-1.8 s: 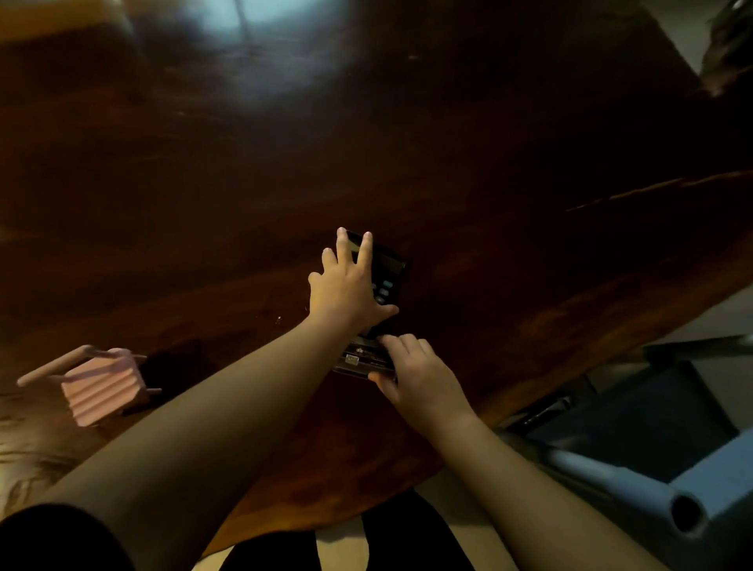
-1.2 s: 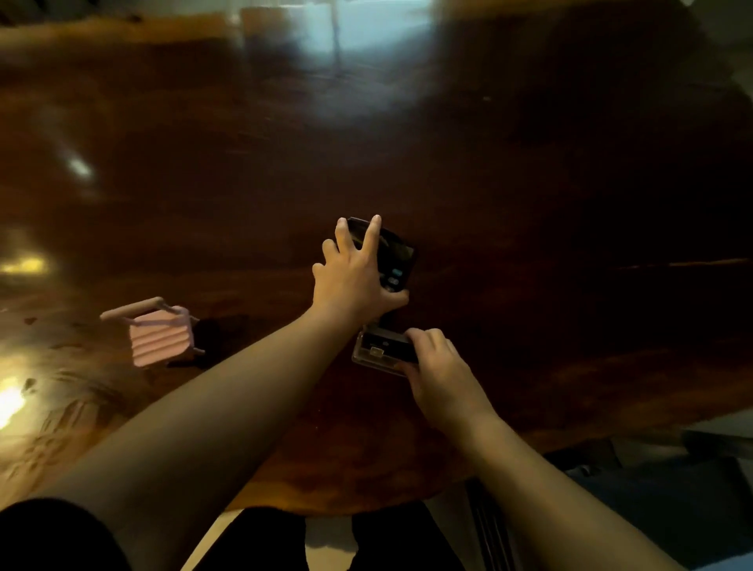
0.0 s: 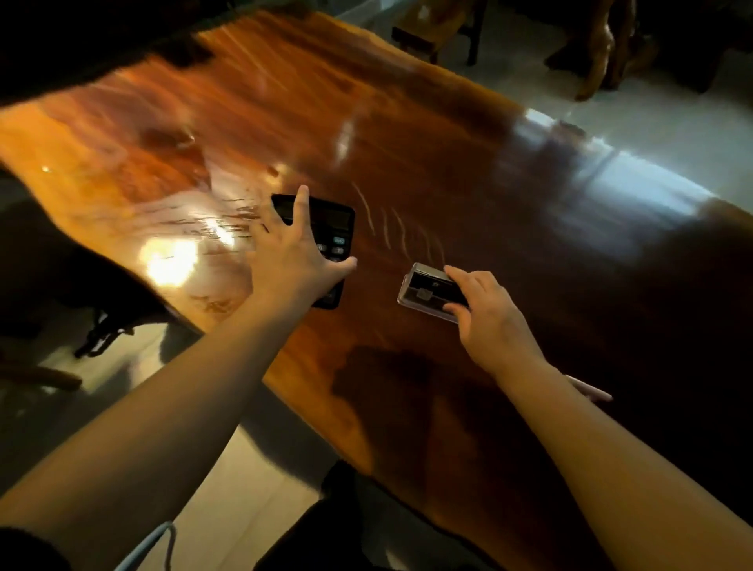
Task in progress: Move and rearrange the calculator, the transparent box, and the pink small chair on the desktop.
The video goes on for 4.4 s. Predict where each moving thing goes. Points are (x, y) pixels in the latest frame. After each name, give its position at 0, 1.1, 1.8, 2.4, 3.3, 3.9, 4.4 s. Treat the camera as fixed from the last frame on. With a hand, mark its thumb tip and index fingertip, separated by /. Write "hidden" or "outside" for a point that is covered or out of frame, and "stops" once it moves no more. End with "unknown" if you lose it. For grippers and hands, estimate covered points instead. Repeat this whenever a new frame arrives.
black calculator: (311, 251) (245, 301) (241, 305) stops
transparent box: (432, 293) (307, 312) (322, 311) stops
small pink chair: (587, 390) (587, 390) (587, 390) (587, 390) (507, 336) (382, 274) (356, 271)
left hand: (356, 261)/(302, 190) (284, 297)/(228, 257) (359, 278)/(330, 229) (517, 388)/(507, 312) (445, 352)/(421, 290) (347, 331)/(311, 278) (320, 328)/(281, 277)
right hand: (449, 307)/(451, 265) (322, 311)/(307, 286) (415, 316)/(429, 275) (528, 410)/(574, 367) (483, 358)/(512, 303) (366, 298)/(368, 241) (338, 301)/(334, 236)

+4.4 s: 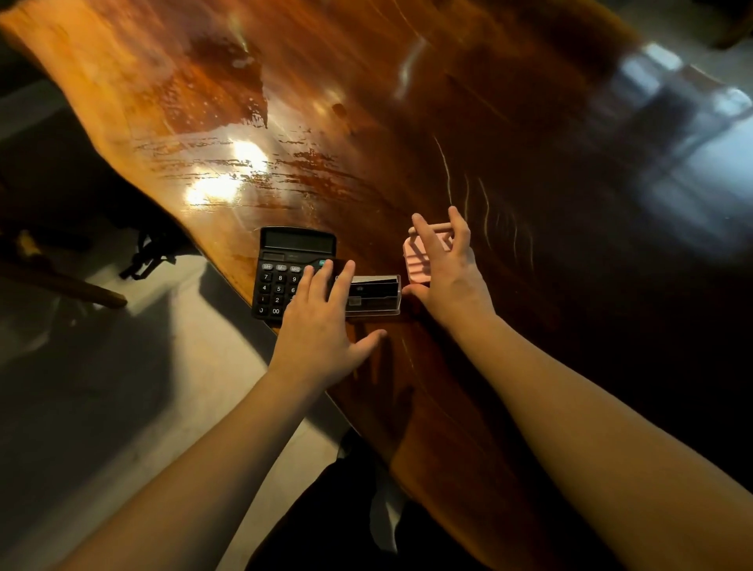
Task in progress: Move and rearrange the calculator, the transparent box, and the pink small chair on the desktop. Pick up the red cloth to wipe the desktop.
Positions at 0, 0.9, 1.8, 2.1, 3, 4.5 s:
small pink chair: (428, 255) (443, 266) stops
left hand: (385, 329)/(346, 258) (447, 331)/(430, 238) outside unknown
right hand: (405, 292)/(417, 215) (471, 345)/(512, 280) outside unknown

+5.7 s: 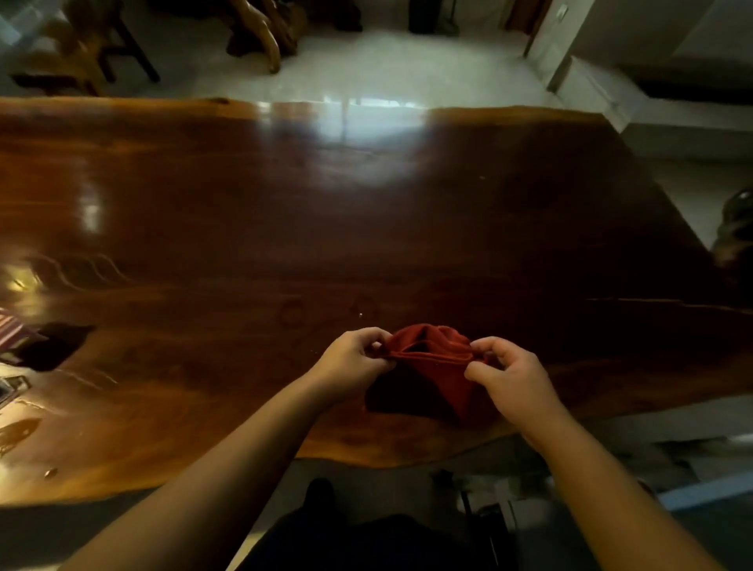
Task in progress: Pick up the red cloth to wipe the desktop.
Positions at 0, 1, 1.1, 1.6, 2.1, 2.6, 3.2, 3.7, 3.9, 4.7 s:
red cloth: (428, 367) (417, 321) (416, 322) (410, 320) (363, 312) (301, 346) (367, 388) (413, 365) (412, 343) (316, 329)
left hand: (396, 357)/(401, 352) (339, 364)/(302, 340) (321, 381)/(270, 357) (304, 402)/(251, 366) (305, 404)/(248, 367) (309, 413)/(249, 371) (299, 399)/(254, 365) (300, 403)/(253, 366) (300, 404)/(249, 366) (294, 396)/(245, 365)
right hand: (463, 365)/(461, 347) (395, 325)/(396, 298) (389, 329)/(391, 300) (381, 327)/(385, 297) (333, 321)/(335, 292) (269, 369)/(264, 334) (338, 415)/(331, 376) (385, 372)/(387, 340) (383, 348)/(390, 320) (284, 341)/(288, 310)

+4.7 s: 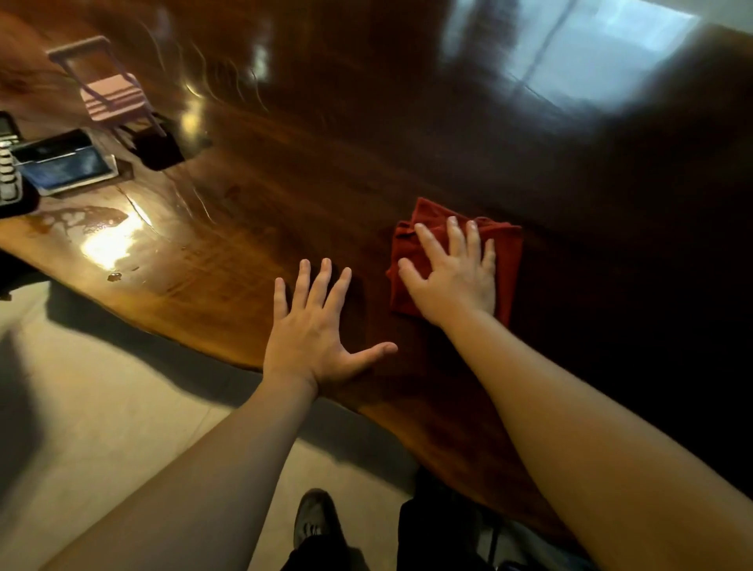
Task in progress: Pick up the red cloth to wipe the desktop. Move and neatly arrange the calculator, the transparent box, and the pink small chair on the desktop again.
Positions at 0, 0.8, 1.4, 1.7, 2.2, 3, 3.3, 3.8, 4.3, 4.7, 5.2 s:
red cloth: (455, 265) (491, 408) (576, 328) (537, 273) (434, 299) (471, 383) (461, 385) stops
left hand: (391, 337)/(346, 266) (388, 336)/(352, 276) (388, 336)/(351, 275) (390, 334)/(353, 273) (386, 330)/(351, 275) (406, 364)/(348, 302) (406, 355)/(325, 296) (333, 291)/(230, 235) (55, 144)/outside (25, 127)/outside (73, 164)/(60, 112)
right hand: (404, 260)/(424, 225) (447, 417)/(458, 362) (528, 313)/(549, 282) (489, 261)/(513, 231) (390, 306)/(401, 263) (427, 409)/(430, 341) (454, 387)/(449, 309) (429, 293)/(425, 208) (163, 158)/(178, 75) (59, 105)/(52, 4) (116, 127)/(32, 28)

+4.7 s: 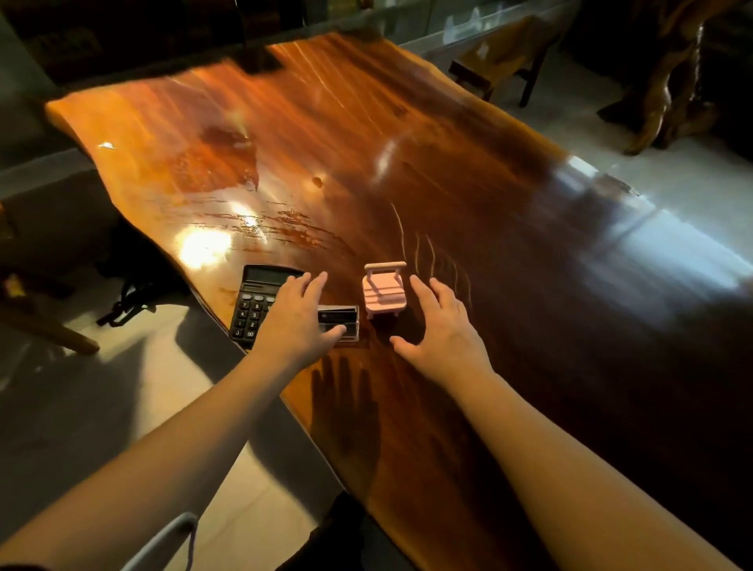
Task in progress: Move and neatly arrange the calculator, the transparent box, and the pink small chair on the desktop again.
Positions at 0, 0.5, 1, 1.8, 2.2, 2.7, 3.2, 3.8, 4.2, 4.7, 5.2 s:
transparent box: (333, 323) (338, 322) (344, 322) (586, 423) (716, 536) outside outside outside stops
small pink chair: (385, 291) (379, 291) (400, 292) (724, 471) outside outside outside stops
left hand: (346, 325)/(320, 269) (341, 332)/(343, 287) (337, 328)/(344, 305) (586, 430)/(598, 403) (720, 546)/(737, 522) outside outside outside (645, 529)/(633, 429) (397, 356)/(370, 291) (312, 317)/(262, 268)
right hand: (391, 337)/(415, 274) (381, 316)/(368, 249) (404, 316)/(398, 251) (716, 502)/outside outside outside outside outside (688, 569)/(743, 509) (474, 414)/(508, 359) (382, 368)/(409, 316)

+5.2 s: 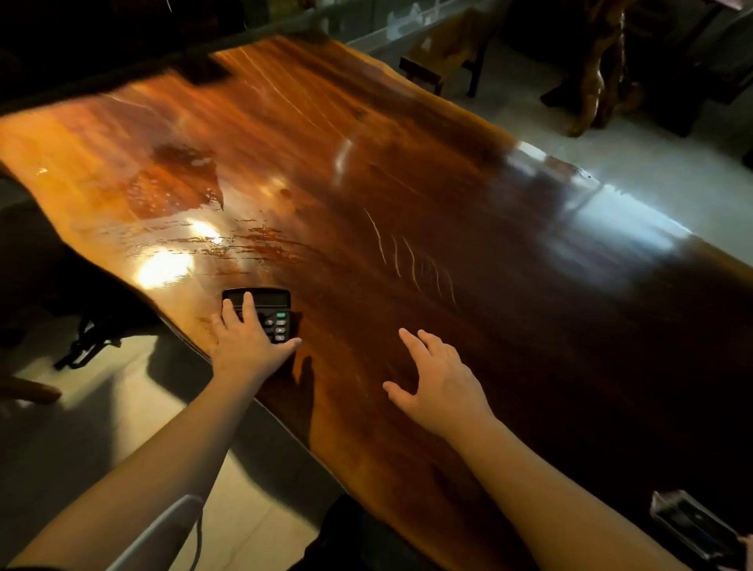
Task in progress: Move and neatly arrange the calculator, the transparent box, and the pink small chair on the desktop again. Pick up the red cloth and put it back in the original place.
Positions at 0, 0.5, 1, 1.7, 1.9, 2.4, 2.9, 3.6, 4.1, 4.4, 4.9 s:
black calculator: (258, 325) (272, 318) (432, 351) (617, 452) (613, 455) (621, 463) stops
left hand: (302, 336)/(242, 292) (313, 336)/(260, 287) (474, 388)/(441, 320) (667, 510)/(653, 429) (664, 512)/(650, 435) (677, 513)/(639, 429) (694, 549)/(653, 464) outside/(670, 545) outside outside outside
right hand: (384, 380)/(403, 324) (414, 393)/(439, 337) (551, 454)/(591, 406) outside outside outside outside outside outside outside outside

